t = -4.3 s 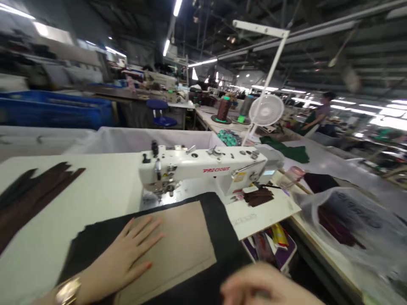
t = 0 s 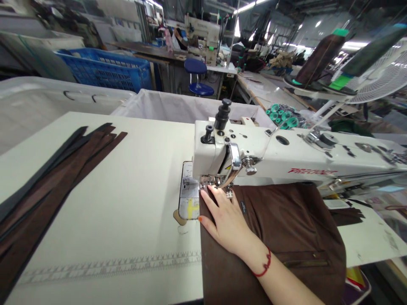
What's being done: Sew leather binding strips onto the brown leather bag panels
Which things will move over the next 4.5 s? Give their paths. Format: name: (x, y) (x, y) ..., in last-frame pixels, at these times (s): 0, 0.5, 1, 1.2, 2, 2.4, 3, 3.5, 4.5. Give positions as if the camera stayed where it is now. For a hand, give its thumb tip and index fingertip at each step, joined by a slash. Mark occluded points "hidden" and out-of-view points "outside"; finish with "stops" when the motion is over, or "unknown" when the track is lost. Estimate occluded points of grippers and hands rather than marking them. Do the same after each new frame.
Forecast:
brown leather bag panel with zipper: (273, 241) (251, 213) (263, 218) (274, 231) (281, 269) (282, 261) (270, 231) (269, 229) (263, 238)
brown leather binding strip: hidden outside (25, 214) (17, 232) (159, 303) (181, 283) (201, 242) (201, 240) (201, 247)
right hand: (202, 217)/(201, 192) (203, 215)/(201, 193) (204, 214)/(202, 194) (204, 215)/(202, 196) (210, 219)/(206, 201) (213, 219)/(207, 201) (212, 217)/(204, 198) (211, 217)/(204, 197) (215, 196)/(213, 189)

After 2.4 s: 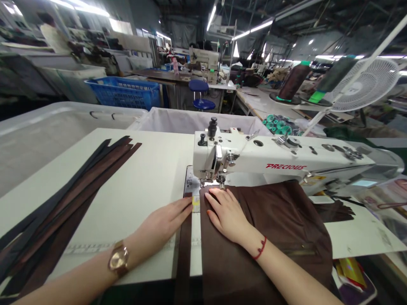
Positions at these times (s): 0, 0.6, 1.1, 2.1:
brown leather bag panel with zipper: (267, 241) (258, 217) (257, 216) (252, 224)
brown leather binding strip: (184, 252) (201, 227) (201, 226) (201, 230)
left hand: (178, 216)/(195, 207) (191, 210)/(205, 202) (192, 209)/(205, 202) (194, 212)/(204, 200)
right hand: (211, 210)/(206, 196) (210, 209)/(204, 194) (210, 210)/(204, 193) (213, 192)/(212, 187)

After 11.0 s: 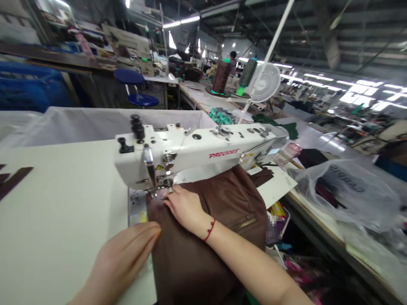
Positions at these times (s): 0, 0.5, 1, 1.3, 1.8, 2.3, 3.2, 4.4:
brown leather bag panel with zipper: (207, 229) (198, 224) (212, 227) (214, 223) (216, 222) (216, 222) (218, 228) (219, 222)
brown leather binding strip: (159, 258) (154, 240) (154, 240) (167, 269) (160, 256) (162, 255) (168, 281) (166, 267)
pink thread snips: (167, 196) (286, 182) (279, 179) stops
right hand: (165, 203)/(166, 200) (287, 178)/(288, 177) (260, 203)/(252, 190) (206, 249)/(194, 228) (209, 248)/(197, 228) (209, 248)/(197, 229) (209, 247)/(197, 228) (207, 224)/(194, 211)

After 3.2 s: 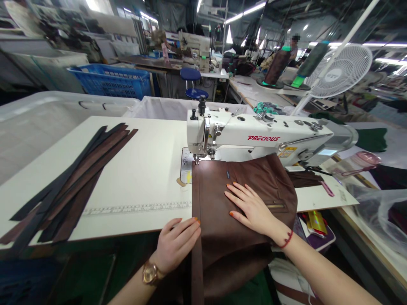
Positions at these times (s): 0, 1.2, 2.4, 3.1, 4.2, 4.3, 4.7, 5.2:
brown leather bag panel with zipper: (240, 212) (243, 207) (235, 195) (231, 187) (235, 182) (232, 184) (208, 199) (195, 204)
brown leather binding strip: (196, 225) (197, 214) (198, 198) (197, 190) (197, 186) (197, 182) (195, 186) (195, 189)
left hand: (192, 235)/(202, 232) (192, 222)/(201, 218) (193, 183)/(200, 184) (194, 171)/(199, 171) (178, 214)/(175, 220) (173, 200)/(171, 207) (187, 161)/(190, 153) (172, 182)/(173, 186)
right hand: (232, 212)/(225, 193) (233, 197)/(225, 183) (226, 171)/(219, 161) (220, 160)/(218, 154) (214, 188)/(204, 187) (212, 189)/(204, 186) (206, 183)/(205, 186) (202, 198)/(200, 192)

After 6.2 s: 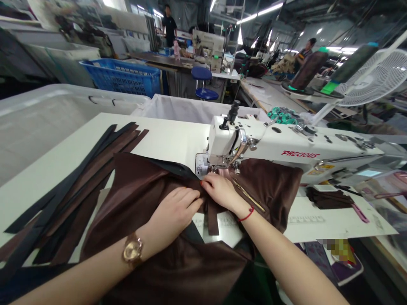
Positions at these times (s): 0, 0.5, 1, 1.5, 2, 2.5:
brown leather bag panel with zipper: (191, 216) (192, 213) (194, 217) (196, 220) (196, 220) (198, 213)
brown leather binding strip: (212, 212) (214, 212) (210, 213) (214, 207) (215, 204) (216, 186)
left hand: (193, 209)/(201, 204) (190, 211)/(193, 212) (189, 215)/(202, 213) (202, 217)/(212, 215) (209, 213)/(214, 215) (210, 193)/(216, 194)
right hand: (204, 182)/(204, 187) (206, 181)/(207, 189) (207, 183)/(204, 186) (230, 218)/(217, 198) (225, 224)/(215, 210) (220, 194)/(217, 195)

